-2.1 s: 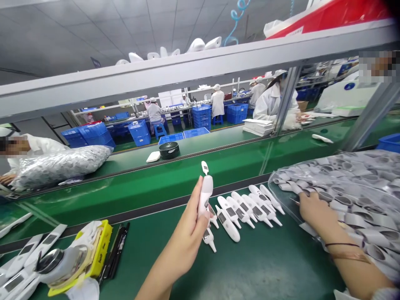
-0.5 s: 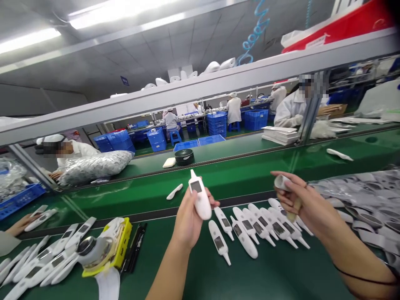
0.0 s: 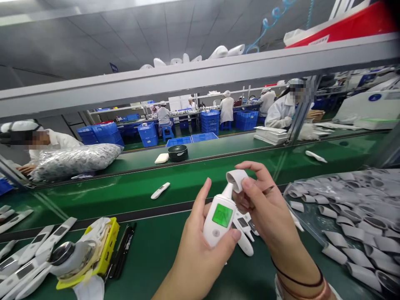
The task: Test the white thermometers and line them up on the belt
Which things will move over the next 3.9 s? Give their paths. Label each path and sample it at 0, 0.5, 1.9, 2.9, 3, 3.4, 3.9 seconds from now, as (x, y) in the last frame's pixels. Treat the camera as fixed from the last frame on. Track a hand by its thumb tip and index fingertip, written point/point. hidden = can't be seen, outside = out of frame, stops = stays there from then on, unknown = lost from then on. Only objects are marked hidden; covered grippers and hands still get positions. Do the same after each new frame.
white thermometer: (219, 218) (221, 220) (200, 202) (202, 206) (199, 205) (207, 205) (214, 208)
white probe cap: (237, 179) (230, 188) (196, 174) (206, 181) (202, 180) (212, 185) (217, 184)
thin metal pry tool: (267, 191) hidden (212, 197) (250, 220) (233, 236) hidden hidden
left hand: (238, 227)/(208, 182) (237, 225)/(208, 180) (194, 192)/(202, 189) (205, 214)/(201, 177) (201, 212)/(194, 175) (212, 222)/(204, 177) (221, 220)/(213, 180)
right hand: (241, 175)/(235, 169) (230, 187)/(222, 178) (216, 195)/(221, 210) (220, 199)/(218, 198) (215, 209)/(210, 208) (197, 209)/(212, 200) (280, 211)/(274, 205)

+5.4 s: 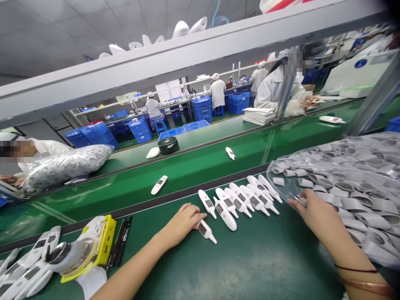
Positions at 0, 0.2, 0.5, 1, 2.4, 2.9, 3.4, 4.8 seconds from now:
white thermometer: (204, 228) (204, 226) (192, 196) (194, 206) (190, 201) (195, 200) (192, 198) (173, 197)
white probe cap: (302, 200) (286, 189) (241, 173) (199, 169) (192, 175) (201, 175) (199, 176) (175, 171)
thin metal pry tool: hidden (298, 211) (259, 163) (228, 170) (220, 190) hidden hidden (178, 192)
left hand: (202, 225)/(205, 218) (203, 231)/(202, 229) (193, 201)/(202, 190) (204, 209)/(192, 178) (194, 203)/(184, 173) (209, 206)/(197, 207) (202, 199)/(191, 209) (169, 180)/(175, 191)
right hand: (289, 195)/(299, 201) (281, 183)/(281, 188) (244, 167)/(239, 172) (204, 161)/(201, 160) (194, 171)/(187, 164) (202, 174)/(191, 167) (199, 177)/(189, 168) (177, 188)/(182, 194)

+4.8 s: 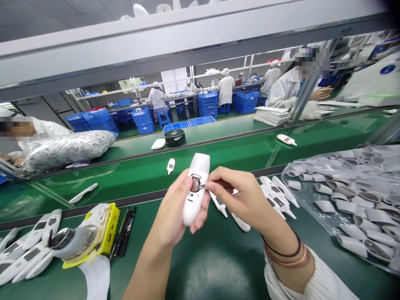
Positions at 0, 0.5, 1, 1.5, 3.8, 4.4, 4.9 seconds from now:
white thermometer: (195, 191) (200, 188) (202, 184) (195, 181) (132, 181) stops
white thermometer: (171, 166) (171, 166) (171, 166) (171, 166) (166, 168) (224, 198) (226, 201)
white probe cap: hidden hidden hidden hidden (271, 156) (249, 157) (239, 167)
thin metal pry tool: (204, 186) (247, 199) hidden hidden hidden (286, 166) hidden
left hand: (194, 172)/(199, 185) (205, 194)/(206, 162) (206, 195)/(202, 156) (204, 191)/(198, 155) (154, 154)/(165, 148) (242, 203)/(218, 165) (237, 203)/(214, 164)
right hand: (204, 181)/(208, 188) (214, 183)/(211, 184) (196, 188)/(207, 178) (250, 168)/(246, 163) (265, 153)/(263, 148) (253, 151)/(246, 149) (236, 165)/(226, 157)

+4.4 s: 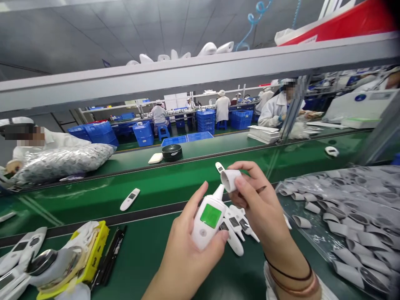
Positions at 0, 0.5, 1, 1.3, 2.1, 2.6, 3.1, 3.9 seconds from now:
white thermometer: (208, 218) (211, 221) (211, 211) (211, 210) (184, 202) (183, 208) (191, 212) (197, 203)
white probe cap: (231, 179) (221, 189) (219, 189) (218, 189) (185, 175) (192, 181) (202, 183) (206, 182)
thin metal pry tool: (261, 189) hidden hidden hidden (203, 199) (198, 205) (207, 204) hidden
left hand: (225, 223)/(206, 184) (222, 224)/(203, 183) (224, 213)/(213, 221) (222, 212)/(212, 221) (186, 189)/(196, 198) (188, 190)/(193, 206) (199, 213)/(205, 186) (205, 218)/(202, 176)
right hand: (233, 175)/(228, 172) (219, 186)/(211, 179) (220, 184)/(210, 177) (218, 182)/(207, 177) (206, 197)/(210, 215) (198, 203)/(200, 206) (210, 199)/(199, 205) (193, 208)/(204, 197)

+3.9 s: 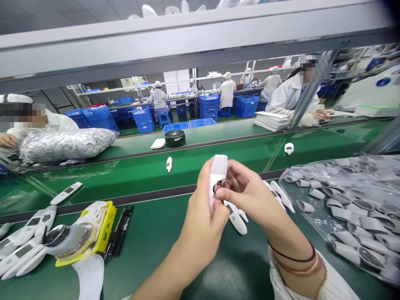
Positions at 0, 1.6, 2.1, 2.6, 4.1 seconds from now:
white thermometer: (215, 183) (185, 163) (107, 176) stops
white thermometer: (169, 164) (169, 164) (157, 157) hidden (269, 202)
white probe cap: hidden hidden hidden (284, 174) (251, 169)
left hand: (216, 200)/(215, 157) (178, 168)/(173, 166) (149, 164)/(145, 165) (170, 150)/(173, 146) (250, 207)/(225, 159)

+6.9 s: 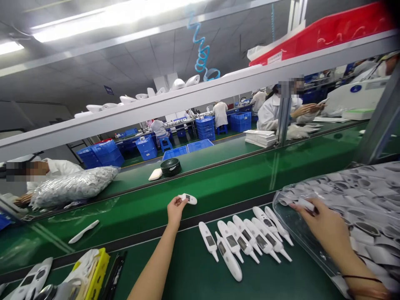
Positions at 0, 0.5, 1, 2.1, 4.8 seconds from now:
white thermometer: (188, 199) (157, 241) (174, 247) (180, 255) (82, 112)
white thermometer: (208, 240) (208, 240) hidden hidden (193, 233)
white probe cap: (304, 204) (246, 191) (200, 207) (200, 220) hidden
thin metal pry tool: (282, 221) (237, 229) (226, 220) hidden hidden
left hand: (184, 194)/(183, 193) (173, 214)/(180, 207) (201, 247)/(190, 205) (207, 255)/(191, 205) (197, 235)/(197, 233)
right hand: (292, 199)/(306, 207) (253, 182)/(240, 176) (200, 203)/(201, 197) (198, 209)/(196, 203) (303, 220)/(314, 225)

